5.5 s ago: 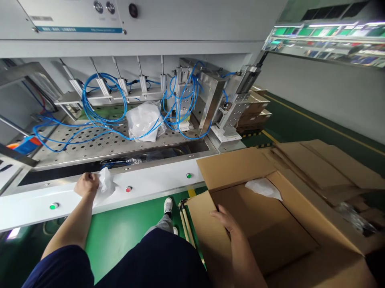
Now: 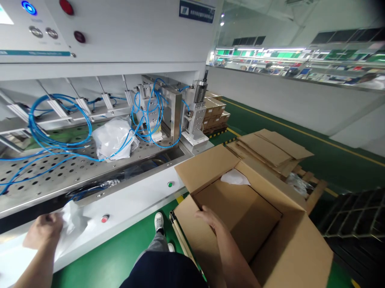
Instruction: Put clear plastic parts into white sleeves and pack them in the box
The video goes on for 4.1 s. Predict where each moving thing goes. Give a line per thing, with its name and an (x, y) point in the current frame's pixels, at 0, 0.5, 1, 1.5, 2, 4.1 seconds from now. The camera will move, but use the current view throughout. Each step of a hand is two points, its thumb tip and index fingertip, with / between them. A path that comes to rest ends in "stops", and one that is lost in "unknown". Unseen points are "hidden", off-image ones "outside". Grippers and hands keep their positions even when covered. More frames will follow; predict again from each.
right hand: (196, 214)/(196, 214) (196, 213)/(192, 206) (196, 214)/(192, 205) (196, 213)/(191, 207) (196, 214)/(192, 208) unknown

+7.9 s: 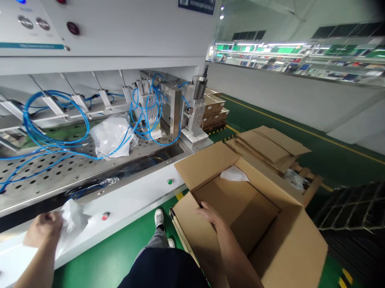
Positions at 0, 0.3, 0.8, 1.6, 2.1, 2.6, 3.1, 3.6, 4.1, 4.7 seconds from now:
white sleeve: (73, 218) (74, 220) (76, 216) (92, 215) (94, 222) (103, 229) (105, 237) (93, 218) (105, 197) (125, 190)
left hand: (57, 213)/(54, 218) (55, 211)/(54, 218) (52, 212)/(56, 213) (69, 197)/(75, 202) (68, 217)/(83, 213) (79, 224)/(105, 203) (92, 224)/(100, 215) (69, 216)/(74, 210) (76, 208)/(80, 201) (115, 201)/(122, 197)
right hand: (197, 211)/(192, 207) (196, 210)/(192, 207) (195, 207)/(193, 206) (102, 212)/(108, 213) (108, 205)/(112, 203) (113, 208)/(117, 209) (118, 212)/(119, 210) (99, 197)/(109, 191) (118, 179)/(125, 181) (136, 173)/(138, 176)

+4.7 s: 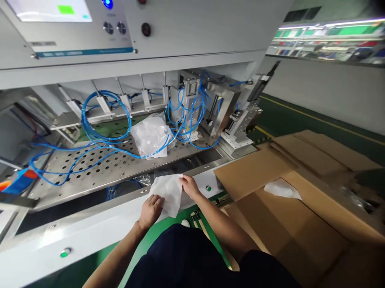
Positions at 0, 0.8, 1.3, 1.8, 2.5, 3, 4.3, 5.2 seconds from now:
white sleeve: (167, 194) (167, 181) stops
left hand: (158, 204)/(164, 201) (166, 191)/(168, 189) stops
right hand: (178, 179)/(178, 181) (243, 187)/(240, 186) (242, 187)/(239, 186) (242, 187)/(240, 186) (242, 187)/(240, 186) (241, 189)/(239, 186) (242, 180)/(238, 178) (241, 139)/(243, 141)

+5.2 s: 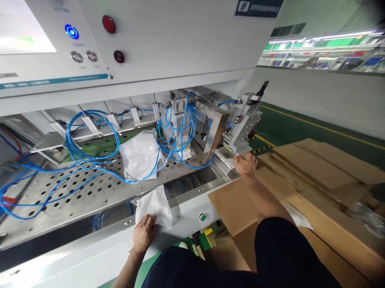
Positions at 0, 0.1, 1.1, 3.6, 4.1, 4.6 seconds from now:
white sleeve: (154, 208) (153, 209) (157, 212) outside outside (329, 284)
clear plastic part: (241, 150) (238, 151) (187, 207) hidden hidden hidden
left hand: (152, 222)/(155, 219) (152, 222)/(155, 218) (150, 208)/(153, 206) outside/(221, 255) outside/(246, 283) (241, 273)/(228, 249)
right hand: (235, 156)/(238, 159) (233, 158)/(237, 160) (197, 217)/(201, 218) outside outside (328, 286)/(314, 283)

